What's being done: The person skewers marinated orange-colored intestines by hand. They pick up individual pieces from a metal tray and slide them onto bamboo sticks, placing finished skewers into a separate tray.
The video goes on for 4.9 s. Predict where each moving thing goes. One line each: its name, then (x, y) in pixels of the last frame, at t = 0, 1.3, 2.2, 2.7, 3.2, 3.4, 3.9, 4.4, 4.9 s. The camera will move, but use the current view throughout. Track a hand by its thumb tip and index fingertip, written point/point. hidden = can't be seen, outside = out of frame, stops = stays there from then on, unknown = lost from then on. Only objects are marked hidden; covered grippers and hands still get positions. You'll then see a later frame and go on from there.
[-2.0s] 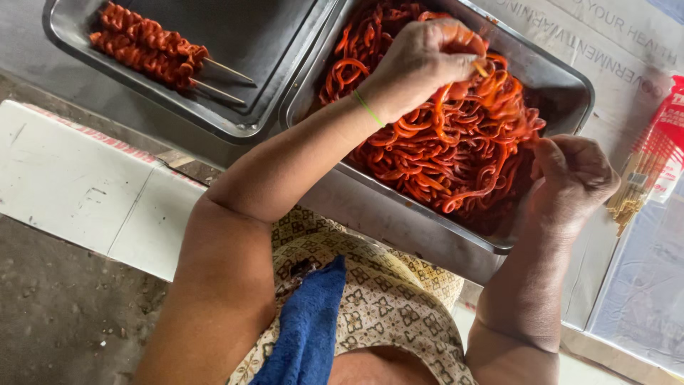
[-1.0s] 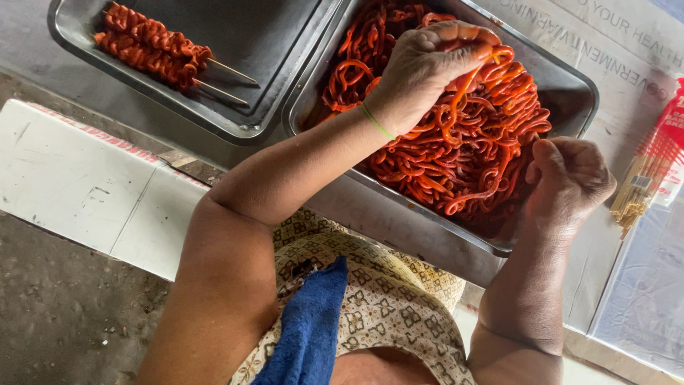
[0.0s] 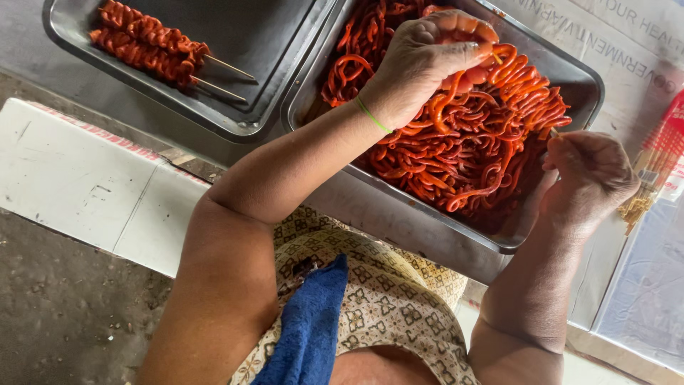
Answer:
bamboo skewer loaded with orange intestines: (528, 92) (549, 80) (523, 92) (521, 91) (526, 90) (510, 94) (506, 91) (536, 90) (537, 91)
left hand: (480, 45)/(490, 40) (494, 71)/(509, 62) (480, 49)/(488, 44) (486, 51)/(495, 41) (501, 69)/(509, 44) (508, 88)/(510, 74) (508, 97)/(508, 87) (500, 70)/(515, 49) (499, 66)/(511, 55)
right hand: (558, 149)/(563, 146) (563, 137)/(563, 140) (554, 148)/(562, 148) (553, 145)/(558, 149) (547, 143)/(554, 147) (537, 145)/(545, 152) (533, 144)/(543, 155) (549, 147)/(548, 150) (550, 151)/(550, 152)

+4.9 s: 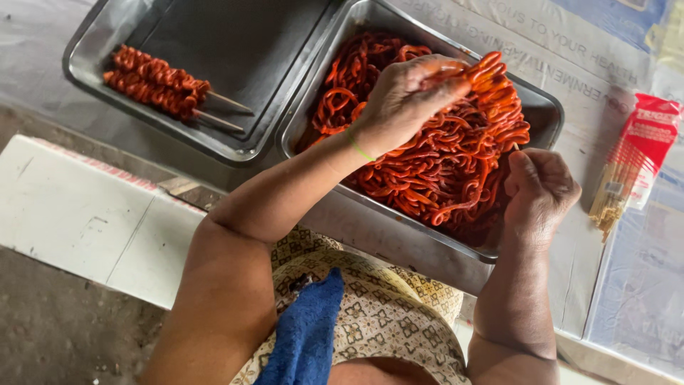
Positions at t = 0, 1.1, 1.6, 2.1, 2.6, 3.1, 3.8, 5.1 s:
bamboo skewer loaded with orange intestines: (499, 104) (493, 108) (481, 95) (469, 99) (471, 98) (468, 102) (468, 103) (465, 109)
left hand: (460, 84)/(470, 74) (457, 84)/(467, 80) (479, 138)/(484, 120) (478, 141)/(479, 128) (476, 121)/(478, 108) (478, 128)/(481, 113) (463, 103)/(469, 90) (456, 95)/(460, 86)
right hand: (520, 157)/(520, 158) (518, 159)/(516, 161) (493, 165)/(491, 159) (480, 167)/(479, 165) (484, 167)/(481, 164) (482, 169)/(480, 166) (484, 168)/(481, 165) (487, 167)/(483, 163)

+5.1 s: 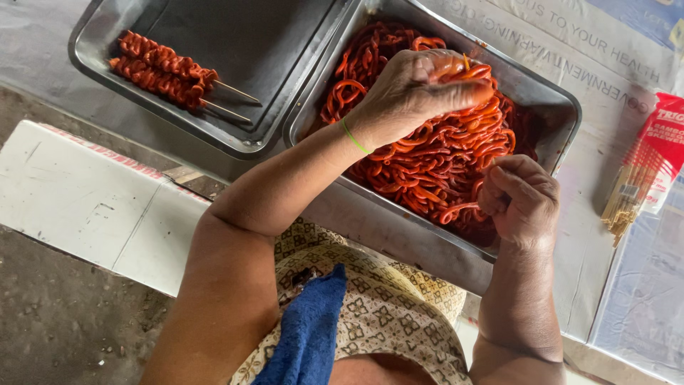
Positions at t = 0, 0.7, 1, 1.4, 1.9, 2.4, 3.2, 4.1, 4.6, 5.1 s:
bamboo skewer loaded with orange intestines: (481, 110) (501, 106) (496, 108) (497, 113) (497, 110) (500, 110) (516, 111) (497, 102) (502, 102) (512, 99)
left hand: (475, 95)/(478, 87) (465, 64)/(473, 59) (457, 63)/(465, 60) (455, 63)/(463, 60) (464, 64)/(472, 61) (482, 89)/(491, 65) (469, 81)/(483, 71) (454, 56)/(463, 48) (466, 66)/(474, 54) (475, 67)/(487, 71)
right hand: (500, 170)/(496, 166) (536, 159)/(538, 157) (530, 161)/(535, 159) (527, 161)/(531, 160) (526, 160)/(527, 160) (523, 160)/(525, 160) (536, 161)/(539, 161) (536, 156)/(544, 156) (530, 155)/(535, 154) (534, 155)/(536, 152)

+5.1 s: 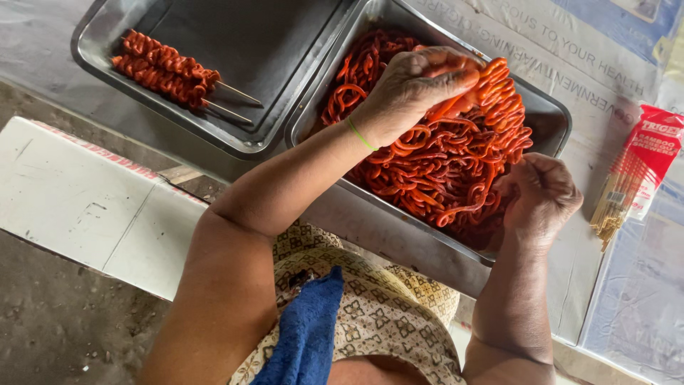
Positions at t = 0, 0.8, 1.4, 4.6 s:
bamboo skewer loaded with orange intestines: (502, 108) (491, 110) (508, 107) (176, 57)
left hand: (469, 77)/(480, 81) (450, 78)/(460, 84) (472, 128)/(483, 68) unknown
right hand: (522, 162)/(524, 159) (517, 163)/(519, 161) (526, 161)/(529, 161) (217, 62)/(218, 69)

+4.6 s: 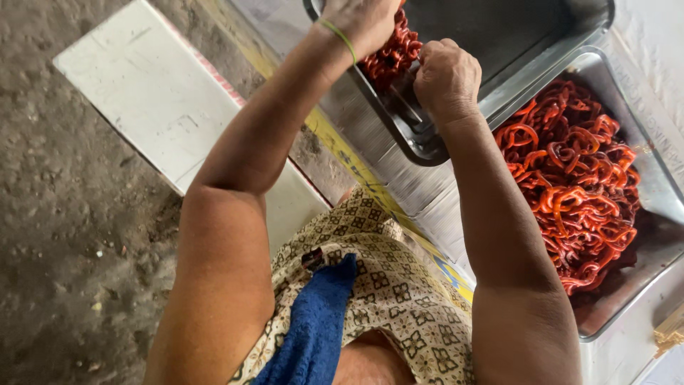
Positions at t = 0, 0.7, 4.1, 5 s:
bamboo skewer loaded with orange intestines: (398, 37) (350, 50) (471, 53) (471, 53)
right hand: (432, 61)/(426, 67) (388, 75)/(398, 70) outside outside

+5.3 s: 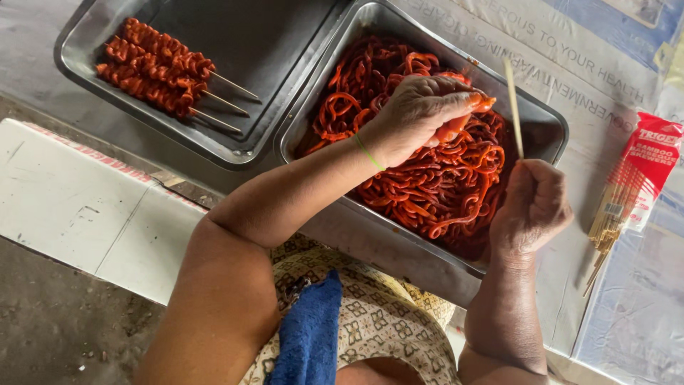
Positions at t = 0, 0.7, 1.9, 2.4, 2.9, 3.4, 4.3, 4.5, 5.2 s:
bare bamboo skewer: (514, 110) (501, 121) (491, 125) (492, 125) (484, 128) (485, 131) (488, 122) (529, 116) (499, 123)
single orange intestine strand: (467, 111) (464, 84) (465, 84) (466, 83) (465, 85) (479, 93) (493, 127) (505, 117) (477, 91)
left hand: (474, 93)/(484, 106) (464, 64)/(481, 75) (465, 70)/(479, 85) (464, 69)/(478, 85) (466, 76)/(477, 80) (476, 102)/(487, 99) (493, 127)/(505, 120) (478, 126)/(483, 122) (468, 75)/(477, 75)
right hand: (522, 164)/(521, 172) (519, 175)/(519, 175) (518, 178)/(514, 177) (517, 178)/(515, 174) (506, 178)/(505, 173) (497, 182)/(496, 176) (497, 181)/(498, 174) (527, 174)/(531, 171) (525, 170)/(531, 168)

